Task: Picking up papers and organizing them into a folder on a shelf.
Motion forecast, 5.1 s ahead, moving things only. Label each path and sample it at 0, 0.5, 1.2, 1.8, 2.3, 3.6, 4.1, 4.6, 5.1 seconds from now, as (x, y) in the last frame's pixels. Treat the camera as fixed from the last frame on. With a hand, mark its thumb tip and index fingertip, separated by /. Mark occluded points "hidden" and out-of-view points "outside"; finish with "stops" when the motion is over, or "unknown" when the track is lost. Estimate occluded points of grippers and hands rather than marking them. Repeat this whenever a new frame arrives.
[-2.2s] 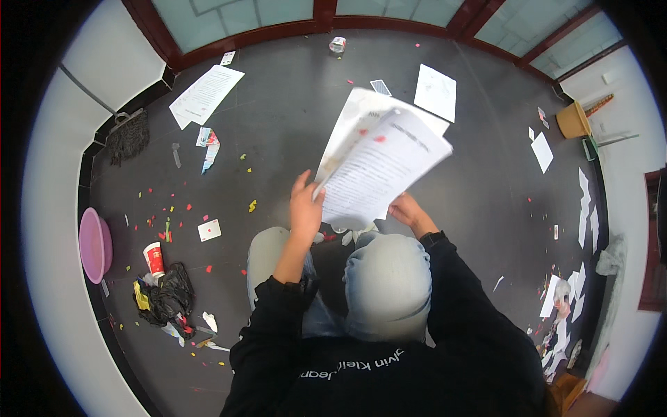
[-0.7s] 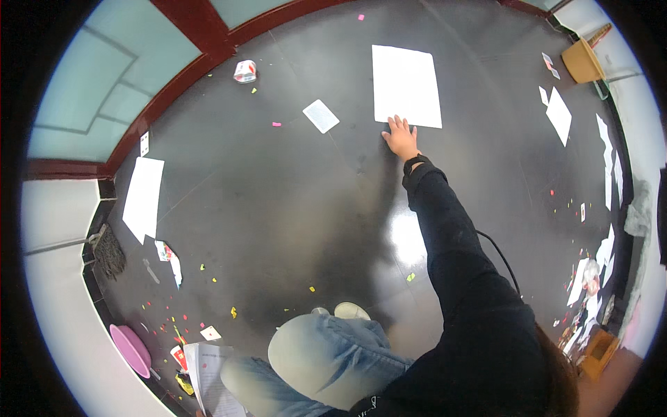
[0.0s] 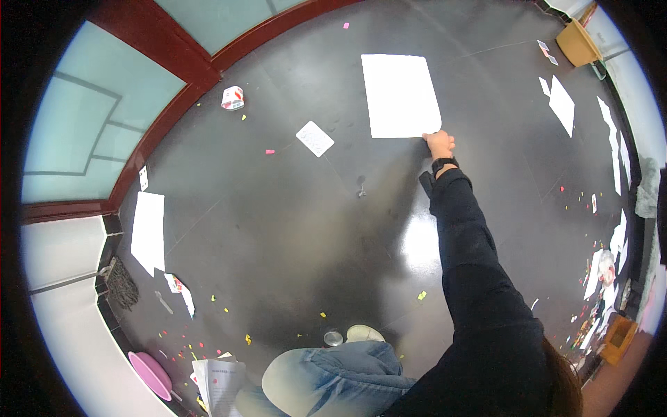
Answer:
stack of printed papers: (219, 386) (224, 390) (221, 384) (219, 401) outside outside outside (189, 400) (184, 389)
white printed sheet of paper: (401, 97) (402, 94) (471, 182) (497, 298) (219, 358) outside outside (146, 389) (143, 381)
white printed sheet of paper: (150, 229) (150, 229) (150, 229) (150, 229) (150, 229) (150, 229) (150, 229) (158, 224) (162, 245)
left hand: outside outside outside/(209, 416) outside outside outside outside outside outside
right hand: (426, 136)/(438, 137) (431, 117)/(431, 114) (499, 241)/(501, 238) (525, 292)/(542, 247) outside (168, 403)/(164, 400) (175, 214)/(176, 200) (178, 191)/(178, 176) (195, 219)/(200, 214)

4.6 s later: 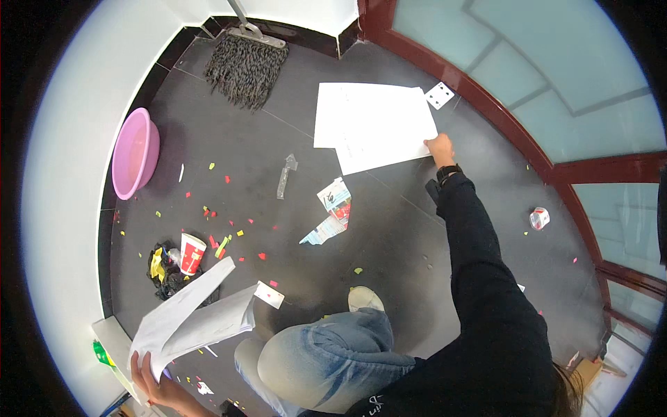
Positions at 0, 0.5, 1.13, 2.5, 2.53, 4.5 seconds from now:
stack of printed papers: (208, 326) (225, 321) (163, 331) (189, 343) (185, 345) hidden
white printed sheet of paper: (179, 305) (199, 296) hidden hidden hidden hidden
white printed sheet of paper: (385, 129) (404, 192) (417, 275) (374, 279) (357, 292) hidden
left hand: (154, 366)/(144, 354) (156, 355)/(149, 342) (149, 378)/(146, 377) (176, 390)/(172, 387) (173, 384)/(169, 381) unknown
right hand: (426, 142)/(440, 135) (438, 219)/(436, 212) (424, 289)/(424, 280) (332, 254)/(332, 253) (331, 257)/(331, 256) unknown

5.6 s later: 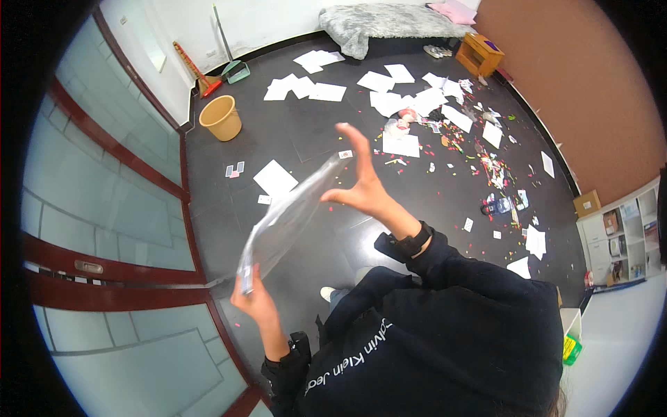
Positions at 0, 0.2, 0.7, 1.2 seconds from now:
stack of printed papers: (287, 219) (280, 207) (290, 201) (287, 166)
left hand: (253, 269)/(242, 259) (246, 246)/(227, 238) (261, 218)/(259, 214) (272, 183)/(281, 185)
right hand: (321, 204)/(340, 135) (337, 207)/(343, 156) (318, 192)/(320, 173) (299, 150)/(299, 132)

